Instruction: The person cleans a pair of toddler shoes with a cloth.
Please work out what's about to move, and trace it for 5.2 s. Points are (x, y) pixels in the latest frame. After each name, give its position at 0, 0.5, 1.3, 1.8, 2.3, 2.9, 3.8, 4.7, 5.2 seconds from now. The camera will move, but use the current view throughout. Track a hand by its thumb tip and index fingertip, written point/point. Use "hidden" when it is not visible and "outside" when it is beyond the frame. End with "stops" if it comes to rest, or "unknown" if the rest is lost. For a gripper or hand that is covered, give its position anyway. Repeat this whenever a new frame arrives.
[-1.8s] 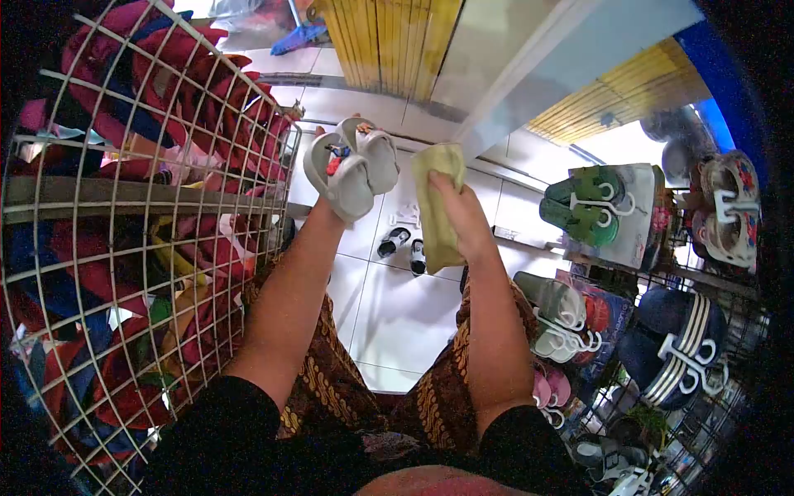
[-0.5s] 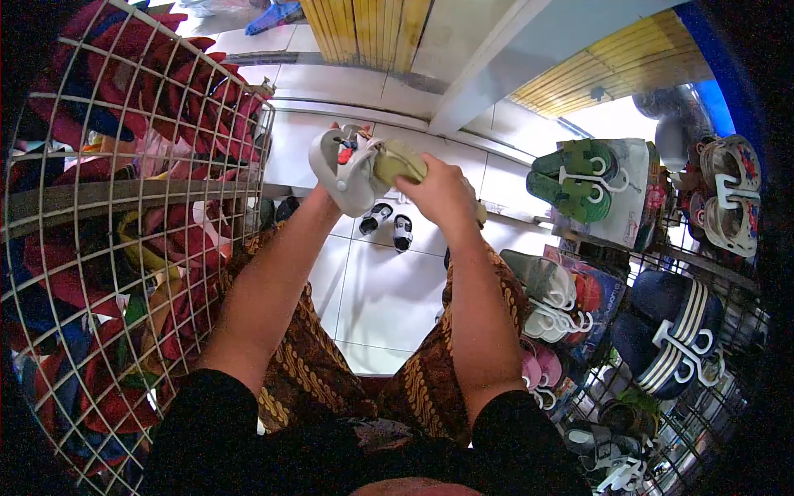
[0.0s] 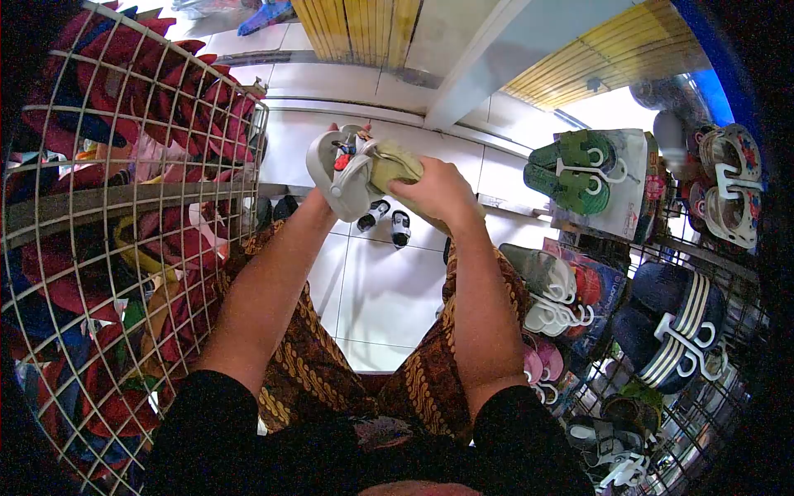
pair of light grey toddler sandals: (346, 171) (335, 155) (359, 158) (353, 159) (357, 175) (355, 174) (361, 178) (352, 184) (350, 202)
folded yellow-green cloth: (399, 172) (423, 171) (431, 155) (428, 165) (439, 164) (432, 167) (430, 178) (435, 183) (424, 184)
left hand: (328, 125)/(366, 127) (313, 112)/(362, 103) (354, 120)/(379, 125) (352, 135)/(367, 134) (360, 147)/(373, 142) (354, 148)/(370, 146) (366, 146)/(376, 156) (359, 148)/(376, 151) (352, 172)/(370, 169)
right hand: (392, 186)/(408, 176) (408, 161)/(413, 158) (420, 141)/(433, 136) (418, 149)/(425, 152) (429, 137)/(431, 146) (418, 132)/(429, 142) (425, 131)/(432, 142) (422, 131)/(421, 149) (406, 143)/(408, 146)

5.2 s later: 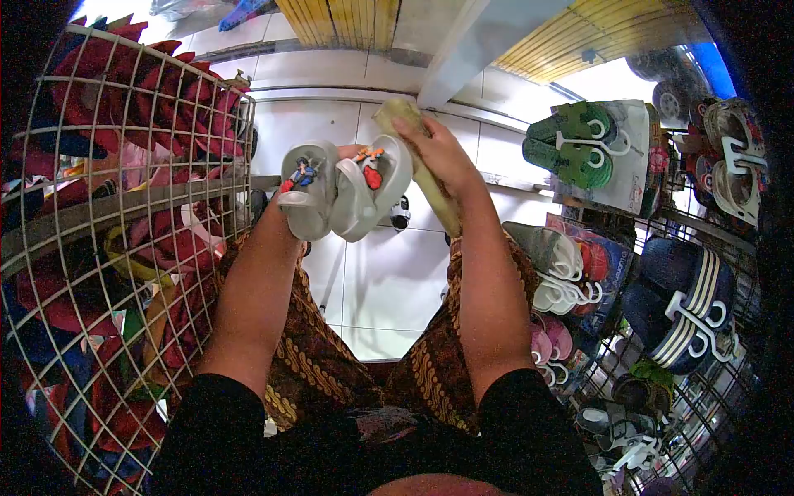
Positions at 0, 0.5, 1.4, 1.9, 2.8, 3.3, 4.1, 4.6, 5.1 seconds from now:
pair of light grey toddler sandals: (342, 188) (336, 190) (333, 190) (339, 164) (363, 164) (362, 167) (350, 133) (354, 134) (365, 129)
folded yellow-green cloth: (419, 164) (424, 162) (419, 164) (430, 149) (411, 124) (410, 131) (421, 150) (405, 159) (424, 150)
left hand: (342, 157)/(361, 153) (355, 166)/(374, 170) (354, 166)/(370, 169) (343, 137)/(357, 134) (365, 133)/(372, 134) (372, 147)/(381, 139) (332, 108)/(357, 106) (342, 118)/(348, 103) (330, 106)/(351, 94)
right hand: (396, 123)/(400, 125) (399, 125)/(395, 127) (400, 127)/(393, 139) (416, 105)/(415, 118) (405, 138)/(427, 122) (407, 144)/(427, 126) (414, 125)/(406, 123) (395, 134)/(383, 137) (426, 113)/(402, 121)

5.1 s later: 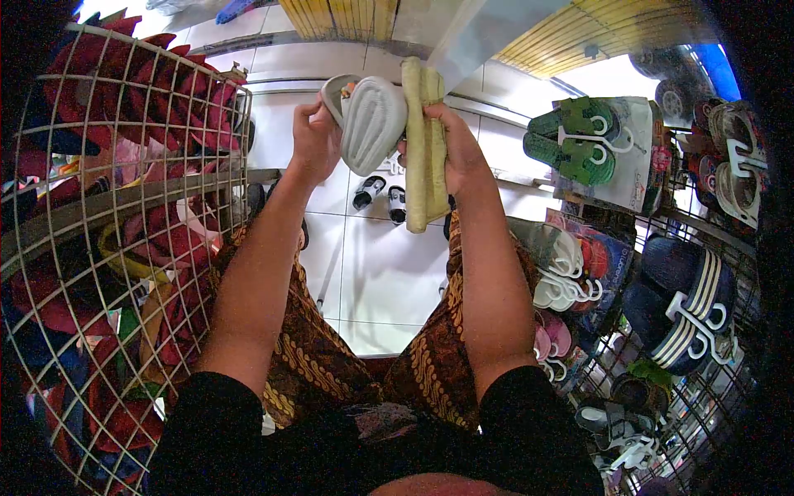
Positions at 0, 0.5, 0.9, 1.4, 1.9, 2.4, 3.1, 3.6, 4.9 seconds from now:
pair of light grey toddler sandals: (363, 122) (366, 121) (365, 112) (365, 104) (348, 94) (355, 107) (342, 112) (357, 123) (351, 118)
folded yellow-green cloth: (424, 144) (426, 144) (433, 132) (433, 132) (450, 116) (421, 131) (393, 121) (405, 120) (397, 122)
left hand: (327, 98)/(349, 86) (341, 99)/(350, 83) (313, 86)/(351, 86) (304, 92)/(362, 86) (302, 84)/(354, 81) (321, 85)/(367, 89) (308, 89)/(352, 86) (321, 93)/(365, 96) (319, 90)/(365, 90)
right hand: (427, 106)/(402, 113) (428, 105)/(403, 115) (444, 97)/(422, 99) (442, 100)/(425, 101) (453, 93)/(449, 88) (405, 110)/(423, 115) (378, 129)/(416, 92) (391, 111)/(413, 82) (377, 120)/(405, 82)

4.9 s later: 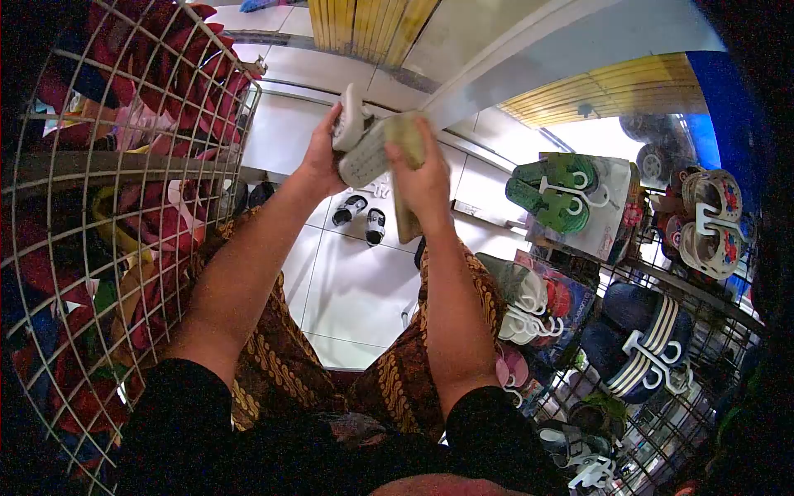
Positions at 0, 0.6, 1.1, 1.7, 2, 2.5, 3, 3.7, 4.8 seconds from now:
pair of light grey toddler sandals: (361, 138) (364, 143) (349, 136) (364, 142) (364, 144) (341, 134) (366, 135) (373, 144) (370, 159)
folded yellow-green cloth: (404, 151) (417, 155) (389, 152) (415, 152) (419, 148) (373, 162) (399, 177) (408, 166) (398, 169)
left hand: (338, 104)/(379, 115) (337, 107)/(382, 118) (327, 105)/(376, 110) (338, 111)/(383, 122) (338, 112)/(381, 121) (322, 104)/(367, 108) (372, 126)/(373, 122) (392, 175)/(376, 118) (387, 191)/(381, 134)
right hand: (388, 145)/(419, 116) (403, 144)/(425, 124) (374, 160)/(390, 133) (398, 146)/(418, 125) (403, 144)/(423, 124) (364, 166)/(380, 139) (403, 139)/(408, 128) (396, 147)/(415, 124) (389, 163)/(401, 136)

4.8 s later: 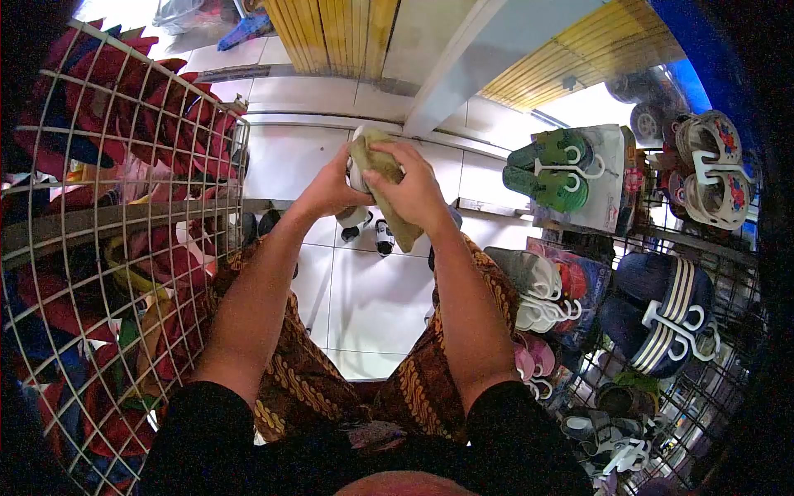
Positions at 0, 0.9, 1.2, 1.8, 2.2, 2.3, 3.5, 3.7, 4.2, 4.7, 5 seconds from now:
pair of light grey toddler sandals: (357, 174) (369, 168) (370, 171) (373, 176) (375, 184) (367, 183) (354, 173) (377, 187) (349, 166) (368, 184) (366, 176)
folded yellow-green cloth: (382, 179) (399, 167) (400, 160) (396, 142) (397, 142) (386, 152) (374, 162) (409, 155) (377, 170) (403, 171) (398, 173)
left hand: (378, 201)/(365, 147) (381, 200)/(367, 144) (384, 203)/(370, 145) (387, 211)/(375, 149) (387, 216)/(377, 158) (384, 207)/(370, 154) (378, 198)/(359, 146) (384, 223)/(376, 157) (375, 196)/(353, 150) (375, 217)/(371, 157) (375, 211)/(370, 151)
right hand: (372, 174)/(380, 146) (383, 153)/(402, 128) (381, 161)/(396, 129) (387, 161)/(395, 127) (393, 161)/(397, 126) (381, 172)/(380, 137) (374, 163)/(386, 139) (395, 145)/(412, 127) (368, 164)/(381, 143) (389, 148)/(405, 133) (387, 149)/(405, 133)

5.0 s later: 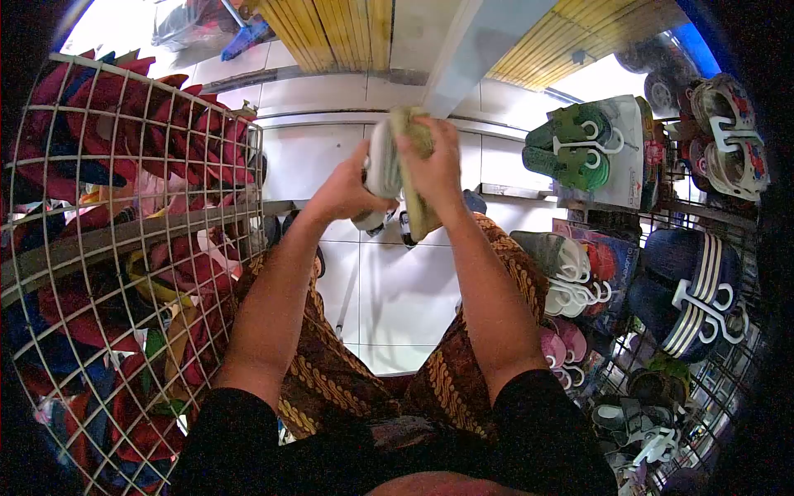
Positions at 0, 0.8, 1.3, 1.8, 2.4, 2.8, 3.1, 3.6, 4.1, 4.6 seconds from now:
pair of light grey toddler sandals: (381, 169) (388, 177) (374, 154) (367, 153) (372, 185) (367, 187) (370, 187) (385, 173) (346, 148) (434, 265)
folded yellow-green cloth: (413, 162) (422, 167) (449, 156) (445, 149) (401, 144) (384, 155) (386, 153) (445, 164) (426, 197) (518, 374)
left hand: (393, 202)/(382, 143) (394, 209)/(387, 153) (387, 198)/(369, 128) (380, 194)/(359, 128) (363, 215)/(368, 162) (362, 214)/(365, 162) (363, 214)/(375, 159) (375, 211)/(389, 147) (348, 138)/(347, 122) (413, 234)/(459, 241)
right hand: (399, 140)/(416, 122) (403, 139)/(424, 124) (469, 119)/(452, 123) (459, 111)/(419, 110) (397, 171)/(396, 139) (381, 176)/(382, 146) (385, 172)/(391, 145) (433, 125)/(428, 133) (415, 160)/(397, 164) (551, 361)/(543, 327)

